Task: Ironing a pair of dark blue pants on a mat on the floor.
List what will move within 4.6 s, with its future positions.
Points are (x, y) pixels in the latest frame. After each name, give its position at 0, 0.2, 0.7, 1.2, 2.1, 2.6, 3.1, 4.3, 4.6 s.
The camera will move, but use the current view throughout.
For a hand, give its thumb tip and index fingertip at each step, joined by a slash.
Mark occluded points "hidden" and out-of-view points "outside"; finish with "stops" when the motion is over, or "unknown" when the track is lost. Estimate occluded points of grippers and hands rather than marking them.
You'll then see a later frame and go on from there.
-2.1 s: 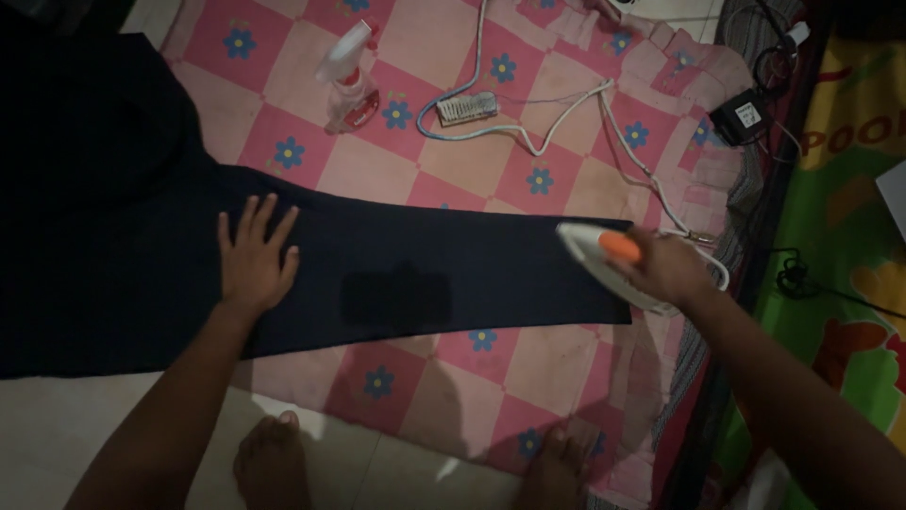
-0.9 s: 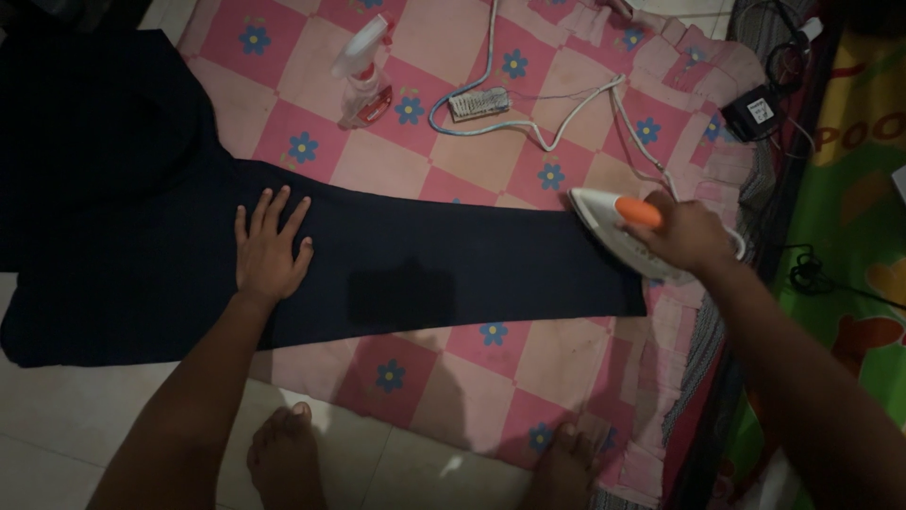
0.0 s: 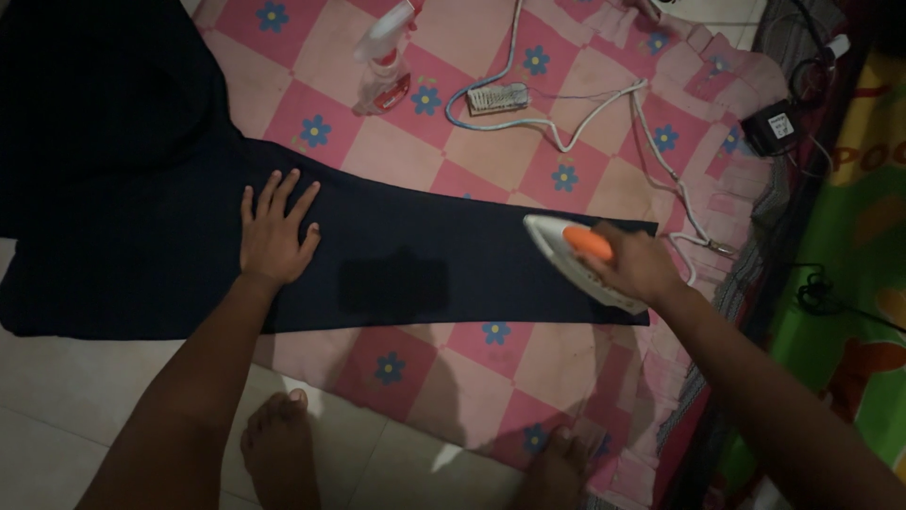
white iron with orange handle: (586, 259) (583, 280) (603, 289) (620, 271) (619, 254) (601, 262) (597, 247) (582, 241) (577, 247)
right hand: (580, 259)/(594, 235) (587, 302)/(587, 269) (607, 306)/(612, 279) (618, 277)/(633, 254) (612, 256)/(638, 243) (601, 268)/(605, 241) (589, 248)/(605, 234) (573, 242)/(590, 228) (567, 256)/(580, 236)

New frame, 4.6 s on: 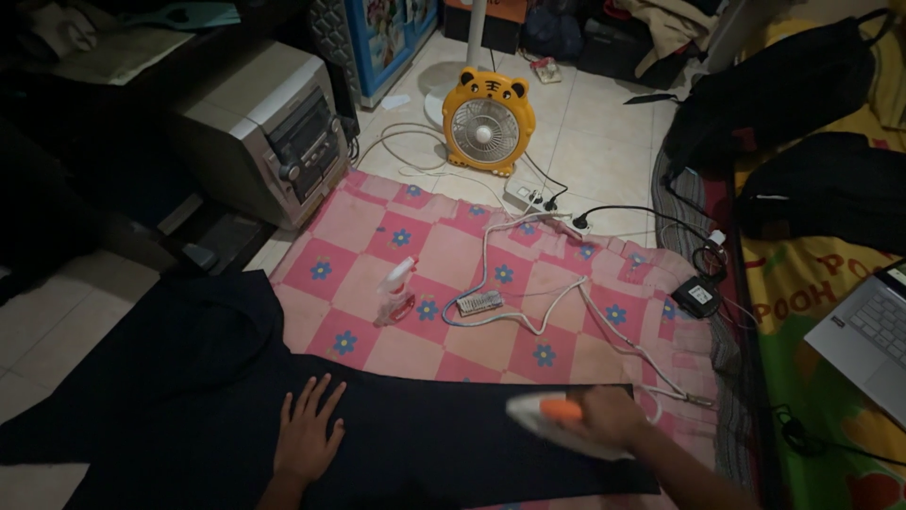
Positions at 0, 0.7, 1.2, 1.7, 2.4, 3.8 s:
white iron with orange handle: (569, 424) (559, 443) (544, 433) (573, 433) (633, 411) (517, 431)
right hand: (562, 432)/(570, 413) (552, 463)/(564, 439) (538, 456)/(556, 433) (563, 444)/(576, 433) (624, 400)/(644, 403) (514, 430)/(519, 406)

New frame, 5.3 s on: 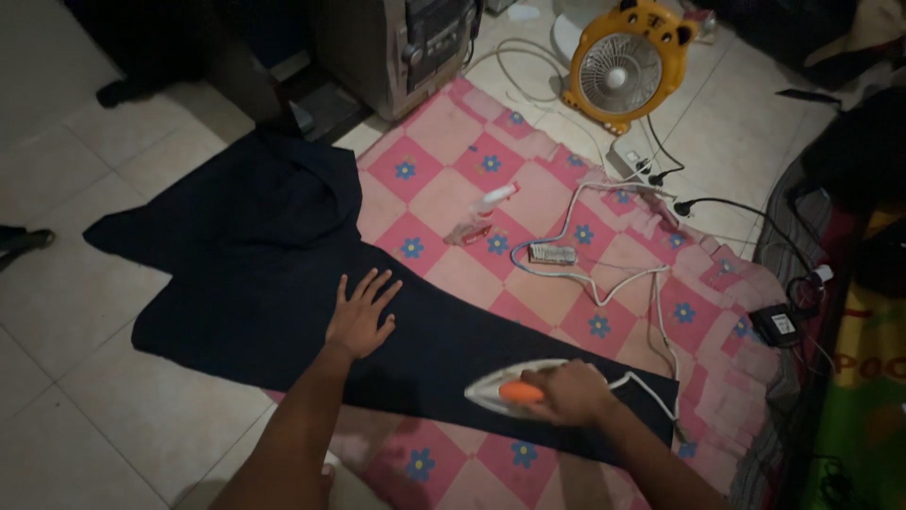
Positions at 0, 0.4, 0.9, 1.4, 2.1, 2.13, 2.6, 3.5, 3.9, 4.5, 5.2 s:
white iron with orange handle: (524, 392) (524, 382) (518, 381) (515, 376) (545, 366) (544, 370) (580, 404) (583, 408) (599, 422) (673, 411) (496, 377)
left hand: (392, 318)/(397, 281) (393, 316)/(399, 279) (395, 310)/(401, 274) (394, 309)/(400, 275) (394, 308)/(400, 273) (394, 308)/(400, 273) (392, 306)/(396, 270) (372, 352)/(394, 335) (360, 373)/(385, 332) (343, 395)/(388, 331) (343, 389)/(390, 324)
right hand: (528, 393)/(528, 369) (525, 382)/(530, 358) (515, 388)/(513, 361) (511, 389)/(509, 361) (538, 356)/(552, 341) (539, 363)/(552, 345) (580, 407)/(582, 382) (581, 421)/(586, 399) (595, 428)/(601, 407) (666, 396)/(685, 394) (491, 382)/(500, 360)

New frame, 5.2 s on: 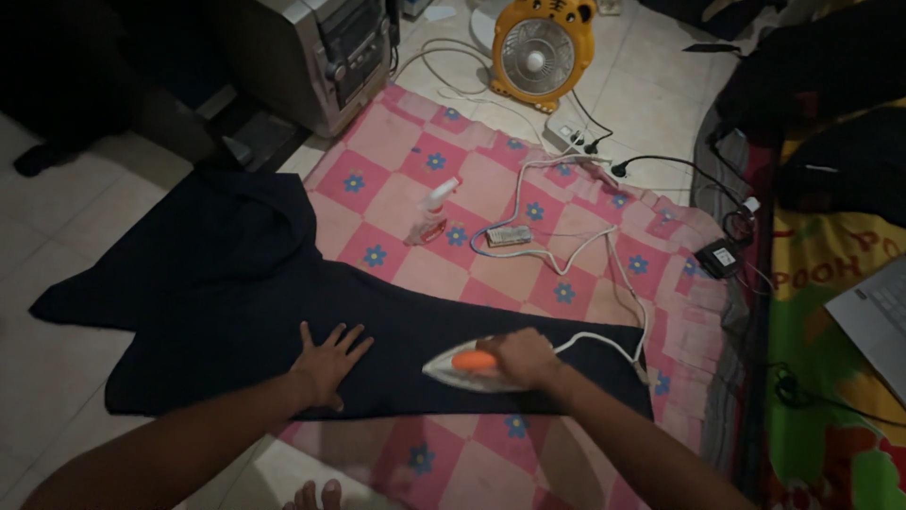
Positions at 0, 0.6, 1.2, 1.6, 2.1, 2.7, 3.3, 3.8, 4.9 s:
white iron with orange handle: (478, 367) (482, 354) (483, 344) (491, 364) (551, 380) (591, 374) (608, 386) (636, 345) (446, 341)
left hand: (333, 414)/(368, 341) (338, 422)/(362, 332) (340, 422)/(362, 334) (338, 424)/(361, 335) (338, 420)/(361, 330) (339, 411)/(360, 324) (340, 410)/(359, 326) (338, 413)/(360, 325) (298, 414)/(305, 333)
right hand: (474, 373)/(480, 350) (485, 361)/(486, 334) (476, 347)/(488, 327) (488, 378)/(495, 349) (545, 381)/(554, 364) (592, 377)/(597, 359) (613, 395)/(610, 370) (632, 338)/(643, 322) (443, 341)/(455, 321)

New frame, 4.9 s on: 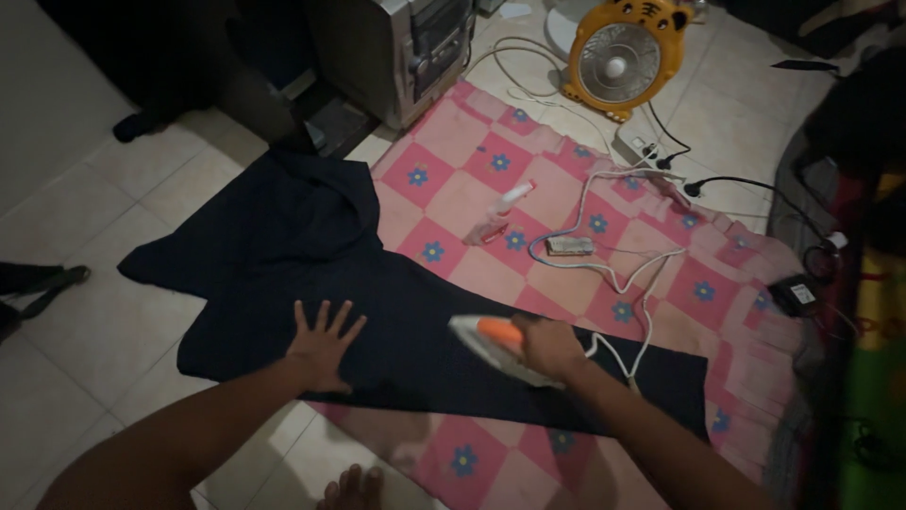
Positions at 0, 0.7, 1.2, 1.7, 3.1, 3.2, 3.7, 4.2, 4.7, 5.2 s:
white iron with orange handle: (503, 347) (492, 338) (482, 340) (466, 331) (418, 353) (425, 328) (404, 357) (399, 341) (409, 317) (400, 313)
left hand: (353, 394)/(366, 317) (341, 390)/(357, 308) (343, 388)/(359, 306) (371, 316)/(377, 283) (332, 309)/(345, 256) (332, 310)/(345, 257) (324, 301)/(344, 258) (324, 302)/(342, 258) (323, 296)/(341, 256) (320, 294)/(340, 255)
right hand: (501, 347)/(514, 328) (492, 341)/(501, 322) (481, 339)/(495, 326) (460, 326)/(477, 313) (419, 358)/(430, 334) (419, 325)/(436, 309) (403, 366)/(410, 344) (398, 355)/(406, 328) (401, 313)/(421, 301) (388, 309)/(412, 297)

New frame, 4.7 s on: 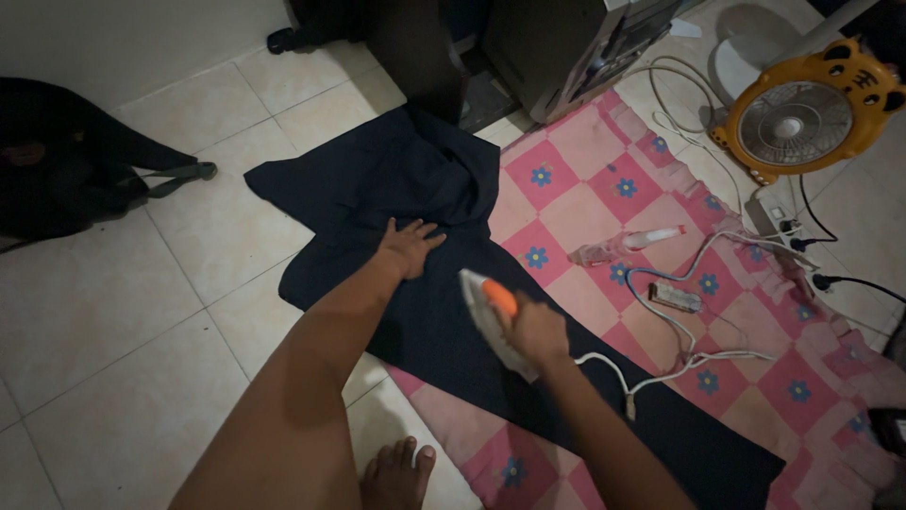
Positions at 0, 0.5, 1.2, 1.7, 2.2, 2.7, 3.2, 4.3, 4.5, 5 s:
white iron with orange handle: (498, 320) (493, 314) (471, 331) (468, 307) (463, 308) (437, 322) (467, 300) (495, 317) (482, 338) (499, 333)
left hand: (416, 269)/(442, 236) (415, 267)/(442, 235) (395, 269)/(407, 241) (392, 270)/(409, 241) (372, 245)/(394, 215) (361, 240)/(347, 219) (356, 246)/(348, 223) (353, 249)/(347, 226) (352, 248)/(347, 224) (347, 246)/(341, 220)
right hand: (494, 314)/(513, 308) (485, 307)/(506, 302) (465, 328)/(478, 307) (465, 300)/(484, 292) (453, 301)/(473, 295) (430, 323)/(447, 306) (458, 290)/(480, 285) (488, 307)/(511, 305) (479, 337)/(499, 329) (496, 331)/(516, 326)

